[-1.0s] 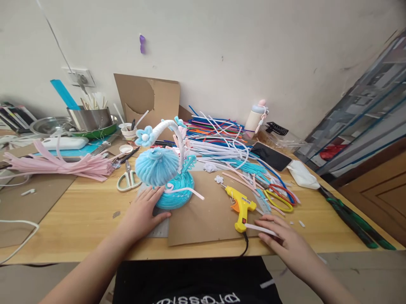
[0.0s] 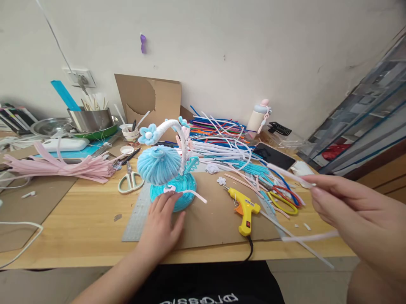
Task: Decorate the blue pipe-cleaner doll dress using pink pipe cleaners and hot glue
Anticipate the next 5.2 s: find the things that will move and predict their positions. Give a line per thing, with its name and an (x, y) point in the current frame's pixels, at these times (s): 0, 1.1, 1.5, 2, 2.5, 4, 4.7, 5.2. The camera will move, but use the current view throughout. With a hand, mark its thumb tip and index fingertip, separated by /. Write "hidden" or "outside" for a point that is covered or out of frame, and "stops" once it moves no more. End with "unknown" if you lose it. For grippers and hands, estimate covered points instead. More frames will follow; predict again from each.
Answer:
long pale pink pipe cleaner: (317, 189) (229, 235) (229, 234) (229, 233) (229, 235) (247, 231) (240, 231) (239, 230)
left hand: (181, 212)/(183, 194) (203, 191)/(202, 190) (203, 192)/(202, 192) (202, 192)/(203, 194) (197, 200)/(206, 193) (206, 193)/(206, 197) (204, 196)/(207, 198) (203, 197)/(205, 200)
right hand: (303, 190)/(298, 181) (207, 192)/(201, 191) (205, 191)/(203, 195) (205, 188)/(205, 196) (202, 190)/(203, 196) (209, 195)/(215, 199) (210, 198)/(212, 199) (208, 200)/(214, 202)

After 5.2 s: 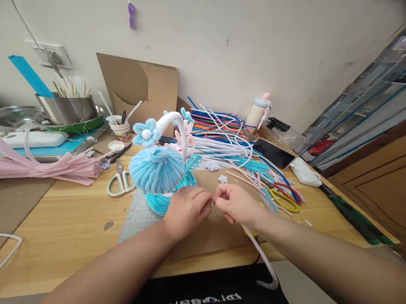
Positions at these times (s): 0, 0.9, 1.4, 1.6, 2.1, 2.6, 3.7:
long pale pink pipe cleaner: (251, 236) (247, 255) (250, 241) (245, 257) (262, 224) (252, 256) (316, 227)
right hand: (214, 202)/(221, 205) (212, 202)/(214, 206) (215, 201)/(220, 212) (214, 204)/(216, 208) (215, 208)/(220, 213) (213, 205)/(215, 208) (221, 206)/(220, 211)

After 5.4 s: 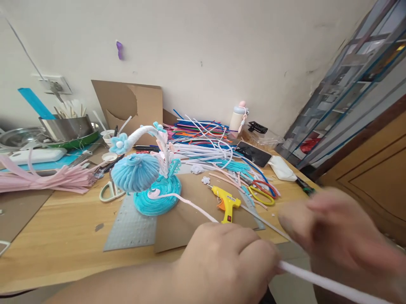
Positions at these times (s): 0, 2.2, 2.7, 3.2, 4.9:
long pale pink pipe cleaner: (292, 269) (260, 230) (221, 260) stops
yellow hot glue gun: (226, 202) (226, 202) (227, 204) (233, 197) (214, 192)
left hand: (283, 264)/(278, 258) (212, 231)/(227, 224) (153, 206)/(148, 192) (160, 214)/(152, 191) unknown

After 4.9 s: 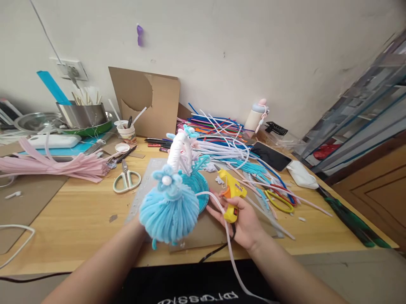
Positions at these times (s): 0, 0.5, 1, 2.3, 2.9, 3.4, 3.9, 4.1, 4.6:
blue pipe-cleaner craft with white arch and flowers: hidden (186, 170) hidden hidden (179, 172) stops
yellow hot glue gun: (232, 193) (229, 202) (256, 205) (203, 182) (206, 185) (206, 189) (204, 192) (202, 194) (207, 192)
right hand: (227, 201)/(223, 194) (223, 213)/(220, 204) (243, 214)/(239, 207) (198, 190)/(197, 187) (200, 190)/(199, 189) (204, 194)/(203, 194) (203, 199)/(202, 200) (202, 200)/(201, 201) (207, 198)/(204, 195)

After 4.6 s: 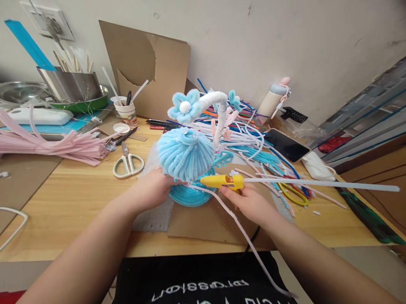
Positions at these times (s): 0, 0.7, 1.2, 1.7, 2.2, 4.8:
long pale pink pipe cleaner: (260, 262) (260, 262) (260, 262) (255, 243) (265, 224) (241, 113)
yellow hot glue gun: (225, 182) (250, 187) (261, 198) (266, 201) stops
left hand: (170, 183)/(187, 180) (173, 182)/(190, 178) (171, 182)/(186, 181) (187, 183)/(187, 180) (189, 183)/(186, 180) (189, 182)/(187, 166)
right hand: (221, 188)/(215, 184) (245, 185)/(241, 190) (263, 195)/(271, 209) (215, 197)/(207, 189) (225, 186)/(219, 171) (196, 165)/(187, 158)

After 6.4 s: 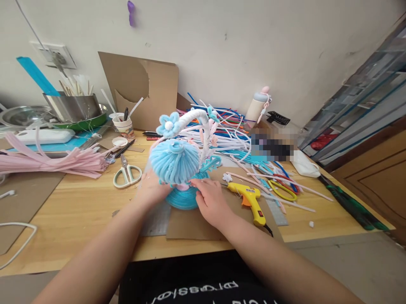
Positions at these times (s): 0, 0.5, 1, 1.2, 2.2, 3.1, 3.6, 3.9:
right hand: (200, 192)/(187, 184) (198, 195)/(183, 191) (200, 194)/(187, 189) (198, 196)/(185, 189) (194, 193)/(184, 190) (187, 197)/(183, 181) stops

